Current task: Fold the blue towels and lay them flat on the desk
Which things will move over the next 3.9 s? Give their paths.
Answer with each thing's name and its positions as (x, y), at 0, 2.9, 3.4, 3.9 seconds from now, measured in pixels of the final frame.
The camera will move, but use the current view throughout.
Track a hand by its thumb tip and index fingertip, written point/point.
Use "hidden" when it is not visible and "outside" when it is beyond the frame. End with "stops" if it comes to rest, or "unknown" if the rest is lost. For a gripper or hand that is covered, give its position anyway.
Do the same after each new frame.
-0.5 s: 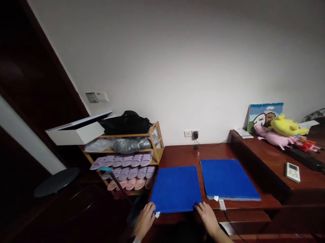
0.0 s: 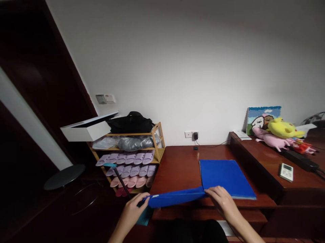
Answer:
left hand: (148, 197)/(150, 195) (183, 200)/(185, 196) stops

